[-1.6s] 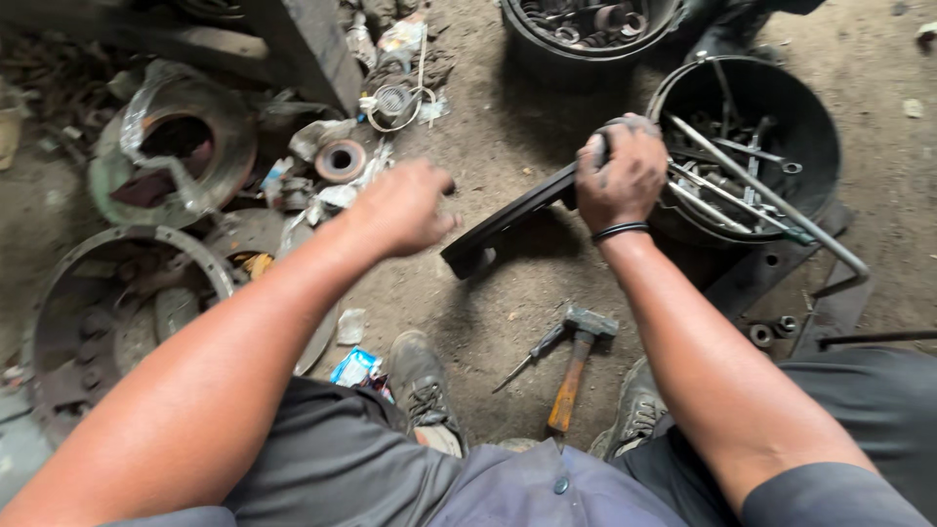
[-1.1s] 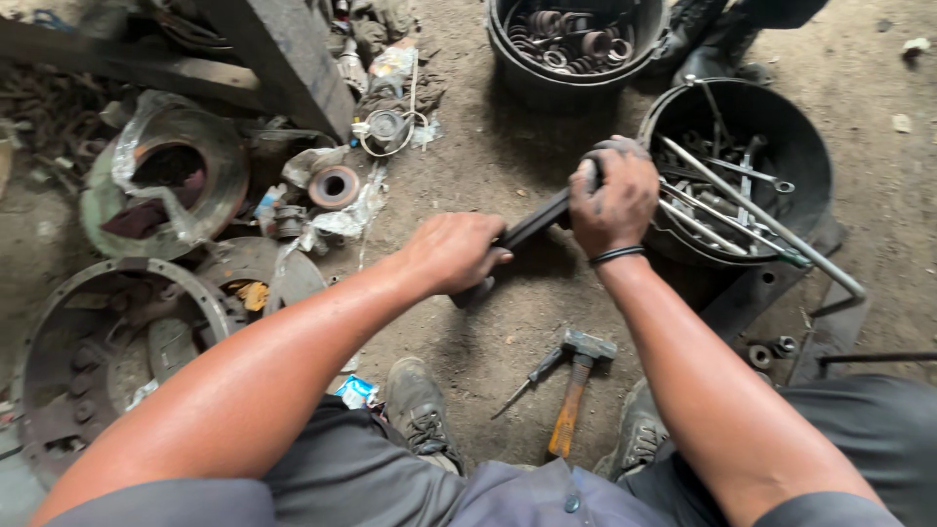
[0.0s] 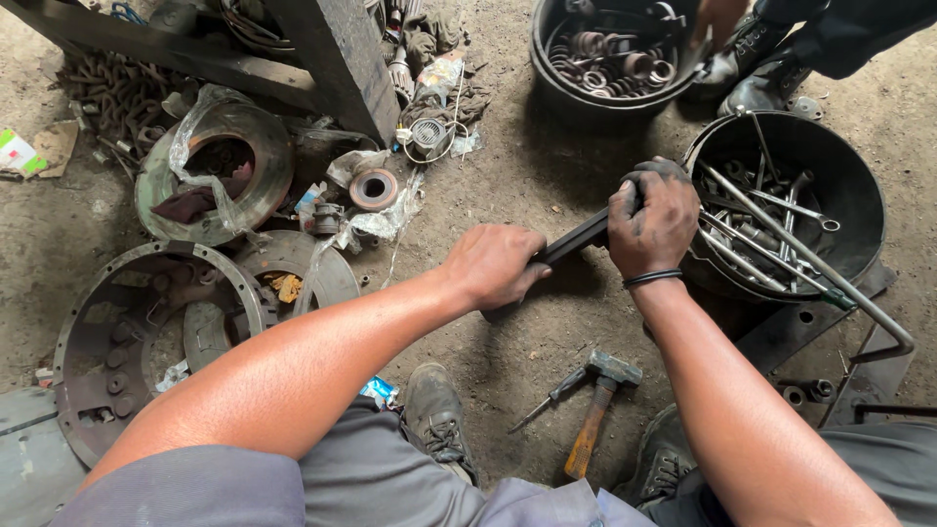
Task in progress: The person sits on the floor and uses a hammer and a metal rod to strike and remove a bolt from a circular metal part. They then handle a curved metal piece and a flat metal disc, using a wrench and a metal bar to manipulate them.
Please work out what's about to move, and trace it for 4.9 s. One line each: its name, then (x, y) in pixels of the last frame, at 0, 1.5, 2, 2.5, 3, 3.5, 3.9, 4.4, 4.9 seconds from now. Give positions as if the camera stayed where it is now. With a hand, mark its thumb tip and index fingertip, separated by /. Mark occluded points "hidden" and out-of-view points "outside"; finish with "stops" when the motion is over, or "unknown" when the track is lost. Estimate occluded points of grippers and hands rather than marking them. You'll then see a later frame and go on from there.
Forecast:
dark metal ring plate with lugs: (580, 237) (530, 218) (547, 257) (660, 259) stops
blue and orange patterned cloth: hidden hidden hidden hidden hidden (342, 477) (318, 351) (471, 180) (530, 247)
left hand: (546, 271)/(530, 258) (559, 235)/(547, 235) (473, 304)/(453, 292) (452, 305)/(431, 285) (123, 209)/(138, 191) (396, 433)/(386, 423) (285, 357)/(284, 359) (455, 211)/(449, 188) (502, 228)/(498, 223)
right hand: (625, 187)/(630, 184) (649, 169)/(681, 169) (723, 141)/(706, 142) (586, 278)/(600, 272) (548, 337)/(554, 320) (557, 365)/(561, 348) (552, 343)/(558, 333) (497, 235)/(463, 225) (493, 245)/(483, 227)

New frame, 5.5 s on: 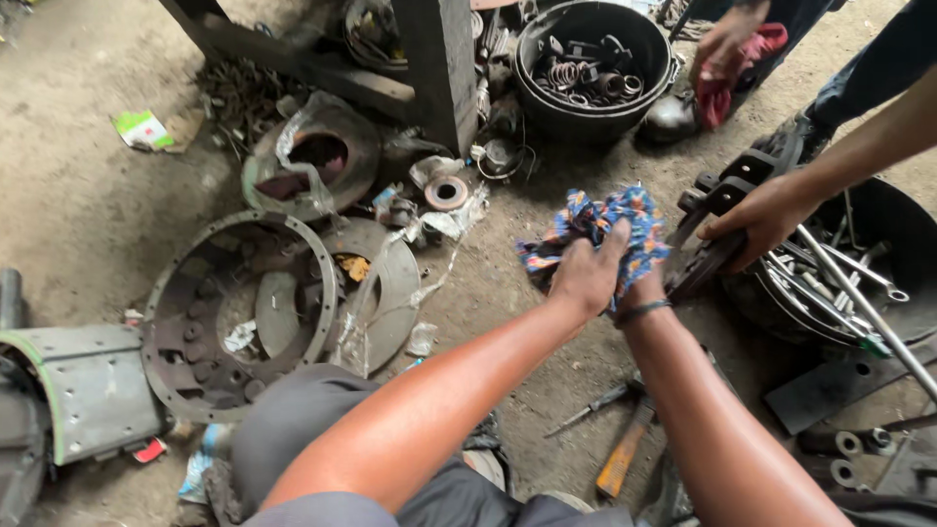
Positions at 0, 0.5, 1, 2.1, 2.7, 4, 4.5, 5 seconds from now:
blue and orange patterned cloth: (600, 237) (579, 254) (634, 252) (584, 275) (551, 239) (587, 285) (535, 193) (277, 251)
left hand: (617, 223)/(605, 252) (537, 230)/(538, 225) (645, 286)/(609, 245) (577, 236)/(582, 244) (532, 200)/(521, 206) (584, 261)/(580, 249) (513, 145)/(494, 125) (209, 209)/(179, 201)
right hand: (631, 204)/(607, 211) (592, 228)/(573, 228) (641, 260)/(611, 238) (611, 213)/(567, 232) (560, 242)/(553, 230) (554, 263)/(540, 275) (544, 343)/(554, 353) (596, 354)/(609, 352)

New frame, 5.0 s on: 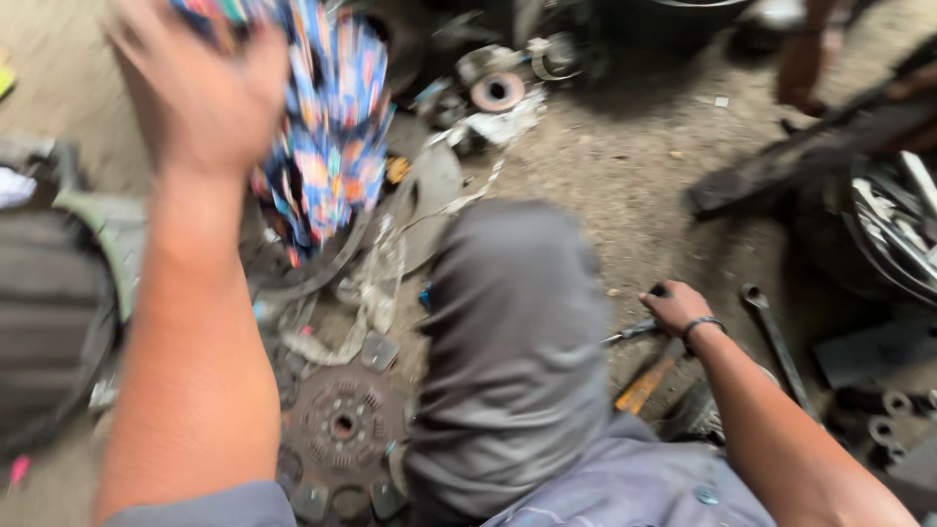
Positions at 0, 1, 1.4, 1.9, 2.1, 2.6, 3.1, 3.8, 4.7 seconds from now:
blue and orange patterned cloth: (325, 132) (348, 451) (321, 434) (321, 434) (321, 434) hidden hidden hidden hidden
flat rusty metal disc with center hole: (349, 29) (349, 29) (349, 29) (349, 29) (349, 29) (349, 29) (352, 25) (387, 7) (498, 130)
clear plastic wrap strip: (328, 9) (328, 9) (328, 9) (328, 9) (328, 9) (328, 9) (328, 9) hidden (506, 69)
maroon rag: (319, 51) (319, 51) (319, 51) (319, 51) (319, 51) (319, 51) (319, 51) (344, 42) (479, 109)
left hand: (246, 68)/(210, 50) (348, 401)/(318, 391) (378, 356)/(365, 343) (395, 256)/(377, 245) (401, 187)/(385, 176) (408, 82)/(380, 49) (406, 85)/(380, 36) (416, 93)/(398, 61) (519, 211)/(519, 162)
right hand: (641, 297)/(654, 297) (615, 305)/(621, 292) (628, 305)/(634, 298) (638, 305)/(650, 307) (635, 306)/(646, 304) (612, 292)/(623, 291) (619, 310)/(630, 309) (639, 336)/(650, 332) (584, 211)/(575, 230)

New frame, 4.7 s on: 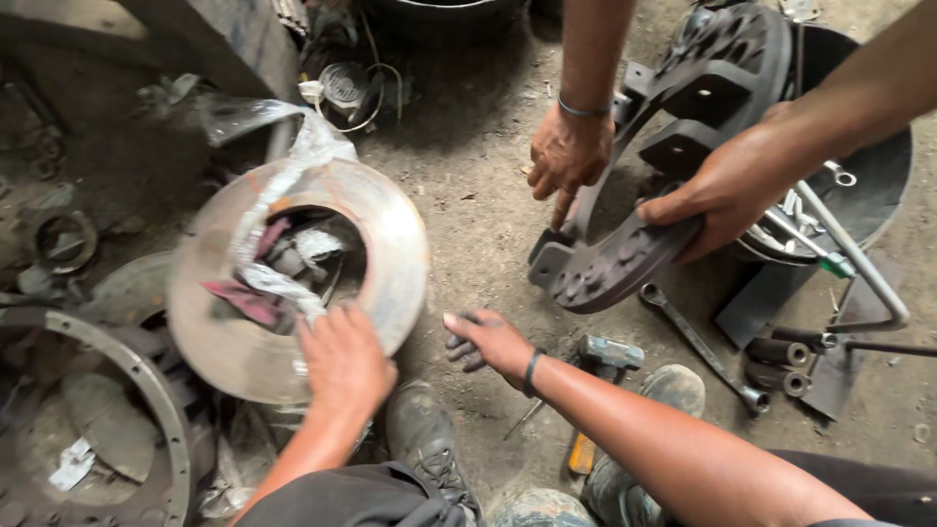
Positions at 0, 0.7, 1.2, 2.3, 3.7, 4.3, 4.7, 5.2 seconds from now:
flat rusty metal disc with center hole: (299, 278) (310, 279) (315, 276) (293, 260) (445, 366) (474, 384) (484, 401) (531, 381)
clear plastic wrap strip: (261, 220) (241, 263) (157, 283) (157, 441) stops
left hand: (376, 360)/(346, 306) (301, 297)/(262, 256) (243, 280)/(230, 247) (261, 213)/(223, 212) (398, 254)/(349, 264) (454, 266)/(418, 255) (553, 322)/(539, 298) (565, 287)/(557, 293)
right hand: (451, 322)/(451, 334) (487, 377)/(498, 386) (504, 370)/(514, 379) (530, 382)/(545, 379) (475, 288)/(485, 272) (567, 284)/(578, 267) (558, 326)/(582, 255) (546, 326)/(564, 304)

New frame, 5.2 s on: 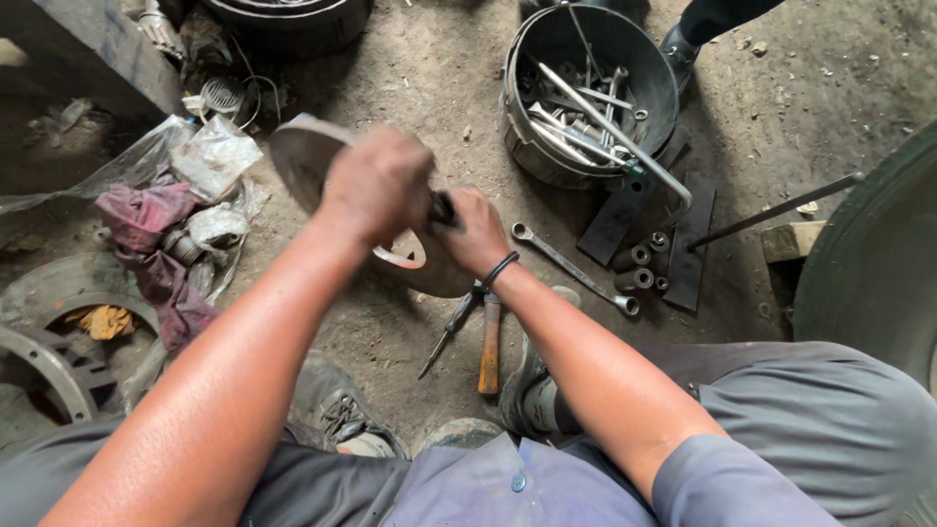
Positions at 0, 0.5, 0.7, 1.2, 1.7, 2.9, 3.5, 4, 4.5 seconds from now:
flat rusty metal disc with center hole: (384, 220) (422, 172) (441, 197) (430, 201) (422, 197) stops
hammer with orange wooden handle: (490, 334) (490, 334) (490, 334) (490, 334) (490, 334) (576, 175) (616, 61) stops
dark-handled screwdriver: (451, 329) (451, 329) (451, 329) (451, 329) (451, 329) (515, 285) (513, 235) (573, 101) (589, 137)
left hand: (416, 169)/(412, 176) (338, 234)/(317, 236) (383, 250)/(384, 267) (372, 251)/(368, 260) (361, 236)/(353, 237) (531, 302)/(519, 299) (524, 259)/(514, 239) (480, 253)/(464, 238) (456, 308)/(433, 268)
right hand: (425, 221)/(437, 202) (465, 139)/(486, 147) (518, 179)/(518, 190) (503, 223)/(504, 231) (498, 287)/(510, 286) (574, 164)/(568, 174) (507, 226)/(505, 239) (614, 148)/(606, 156) (560, 238)/(565, 242)

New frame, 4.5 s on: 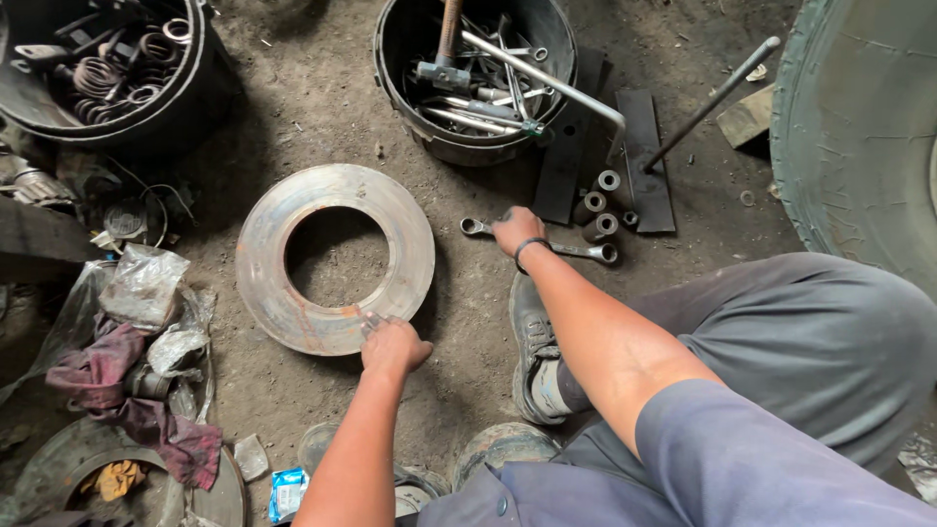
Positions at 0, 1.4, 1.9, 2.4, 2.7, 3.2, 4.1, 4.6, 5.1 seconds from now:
metal rod with flat base plate: (647, 165) (654, 160) (563, 193) (423, 243) (328, 276) (337, 268) (344, 252) stops
flat dark metal bar with hole: (565, 143) (565, 143) (565, 143) (565, 143) (565, 143) (565, 143) (566, 145) (553, 144) (556, 162)
left hand: (424, 347)/(385, 316) (429, 332)/(397, 320) (420, 223)/(396, 209) (434, 196)/(406, 152) (304, 242)/(294, 238) (270, 195)/(270, 222) (240, 186)/(270, 215) (240, 189)/(274, 220) (245, 183)/(266, 220)
right hand: (497, 224)/(505, 223) (775, 41)/(797, 48) unknown

